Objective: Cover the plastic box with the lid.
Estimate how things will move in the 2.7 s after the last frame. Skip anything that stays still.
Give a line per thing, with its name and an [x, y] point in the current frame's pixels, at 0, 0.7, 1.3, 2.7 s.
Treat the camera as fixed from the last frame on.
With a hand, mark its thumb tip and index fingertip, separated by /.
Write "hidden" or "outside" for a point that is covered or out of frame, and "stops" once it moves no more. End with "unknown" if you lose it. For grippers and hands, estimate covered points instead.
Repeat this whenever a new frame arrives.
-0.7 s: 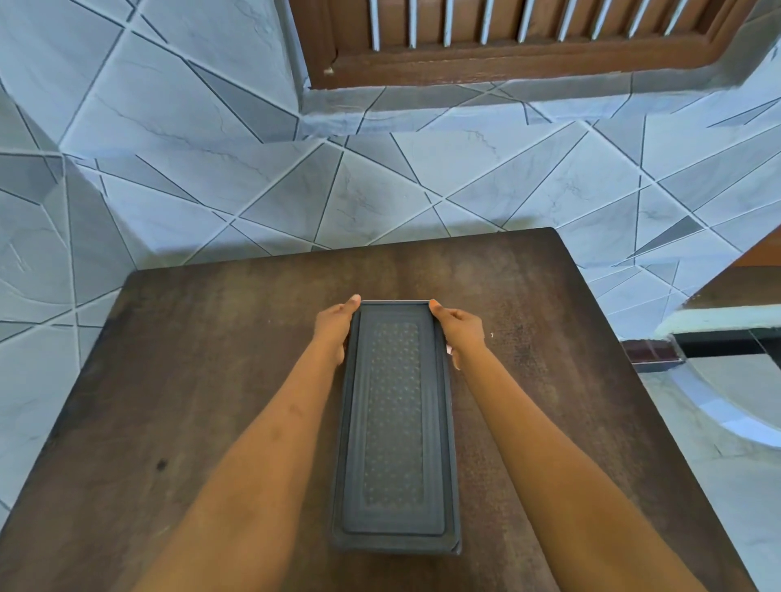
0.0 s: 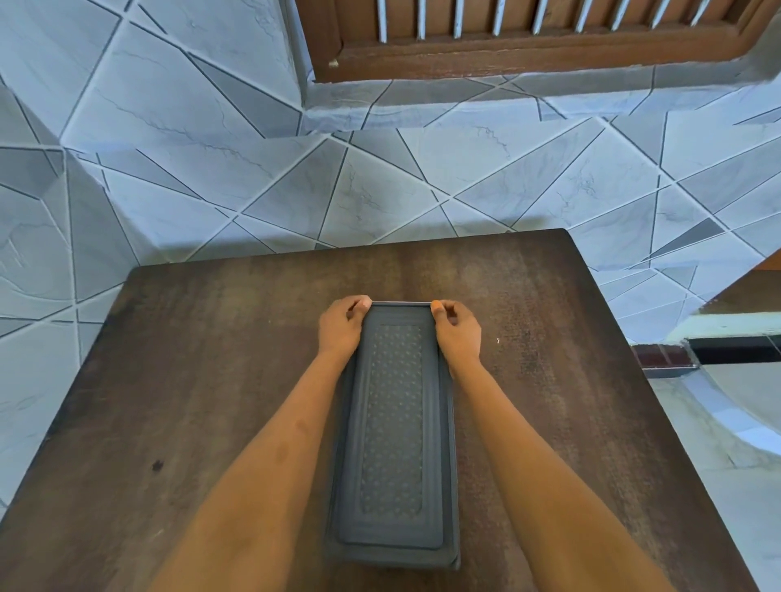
dark gray plastic lid: [394, 422] [395, 422] [397, 423] [349, 320]
clear plastic box: [394, 435] [394, 435] [399, 422] [354, 334]
left hand: [363, 299]/[367, 303] [368, 297]/[369, 304] [350, 435]/[345, 421] [315, 389]/[293, 360]
right hand: [437, 301]/[434, 307] [435, 302]/[433, 312] [443, 444]/[450, 435] [386, 384]/[394, 362]

